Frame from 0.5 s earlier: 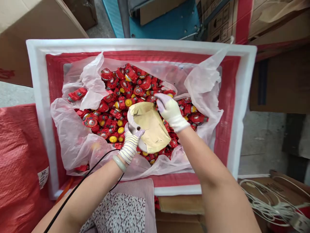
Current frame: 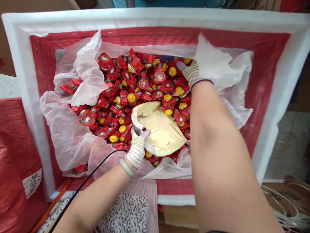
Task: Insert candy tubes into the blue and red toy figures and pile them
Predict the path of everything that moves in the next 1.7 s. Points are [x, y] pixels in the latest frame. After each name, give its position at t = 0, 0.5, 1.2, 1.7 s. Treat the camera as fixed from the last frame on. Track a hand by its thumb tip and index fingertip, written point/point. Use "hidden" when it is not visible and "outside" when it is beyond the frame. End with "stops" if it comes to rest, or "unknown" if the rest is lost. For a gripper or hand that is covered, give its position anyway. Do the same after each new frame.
cream plastic scoop: [157, 128] [154, 127] [156, 129] [142, 168]
bunch of red toy figures: hidden [157, 127] [160, 121] [155, 160]
left hand: [150, 130]/[137, 123] [149, 127]/[139, 118] [149, 134]/[140, 119] [119, 187]/[123, 151]

